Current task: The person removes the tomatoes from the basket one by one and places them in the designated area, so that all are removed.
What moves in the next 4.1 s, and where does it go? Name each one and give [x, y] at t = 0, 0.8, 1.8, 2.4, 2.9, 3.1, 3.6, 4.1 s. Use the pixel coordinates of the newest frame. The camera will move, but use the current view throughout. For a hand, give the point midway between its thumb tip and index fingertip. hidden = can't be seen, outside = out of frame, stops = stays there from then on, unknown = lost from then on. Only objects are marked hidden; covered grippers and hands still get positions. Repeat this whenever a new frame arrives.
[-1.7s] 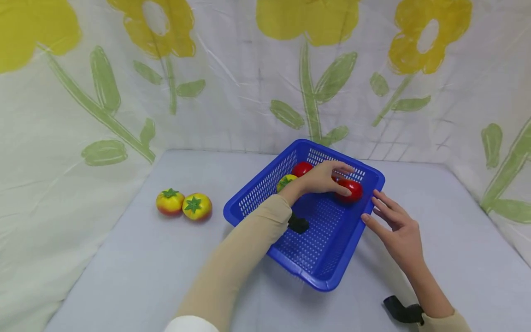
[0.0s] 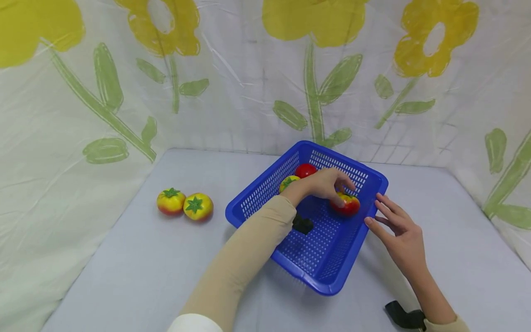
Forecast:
red and yellow tomato: [346, 204] [345, 206] [344, 207] [346, 207] [348, 204] [350, 202] [352, 200] [355, 196]

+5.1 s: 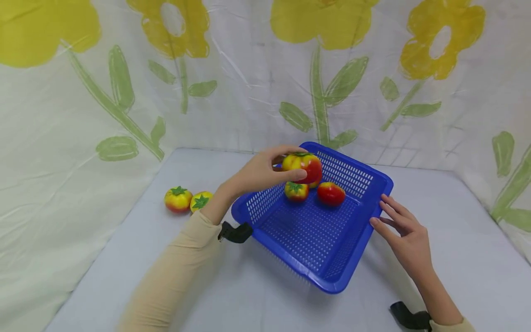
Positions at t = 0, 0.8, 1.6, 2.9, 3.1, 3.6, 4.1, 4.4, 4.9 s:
red and yellow tomato: [302, 168] [199, 175] [147, 189] [149, 202] stops
left hand: [302, 163] [194, 171] [140, 187] [142, 199] stops

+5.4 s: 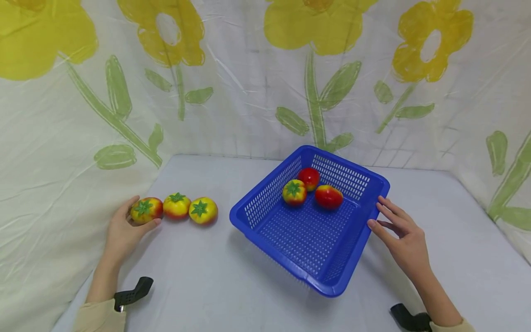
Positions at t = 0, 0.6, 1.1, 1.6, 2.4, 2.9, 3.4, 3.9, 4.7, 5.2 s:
left hand: [144, 208] [145, 200] [145, 197] [156, 192] [224, 192] [279, 181] [319, 174] [336, 177] [334, 189] [335, 190]

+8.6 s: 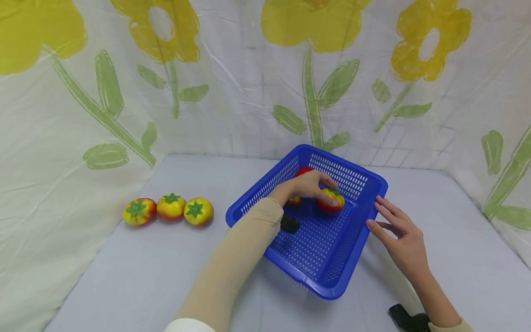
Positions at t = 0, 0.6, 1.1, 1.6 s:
red and yellow tomato: [330, 201] [333, 196] [332, 194] [333, 182]
left hand: [334, 195] [334, 194] [334, 192] [337, 182]

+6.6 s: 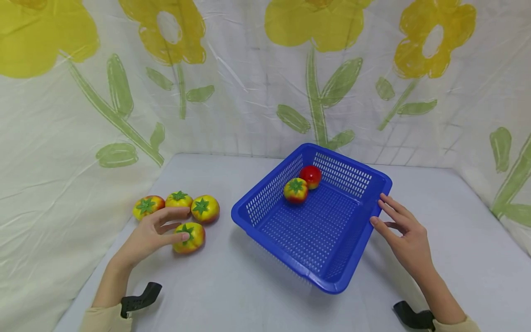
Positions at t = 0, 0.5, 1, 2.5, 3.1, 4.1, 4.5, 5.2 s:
red and yellow tomato: [295, 191] [295, 191] [295, 191] [295, 191] [296, 191] [311, 201] [320, 209] [325, 210]
left hand: [183, 223] [183, 221] [194, 205] [302, 183] [304, 184] [313, 195] [320, 202] [325, 208]

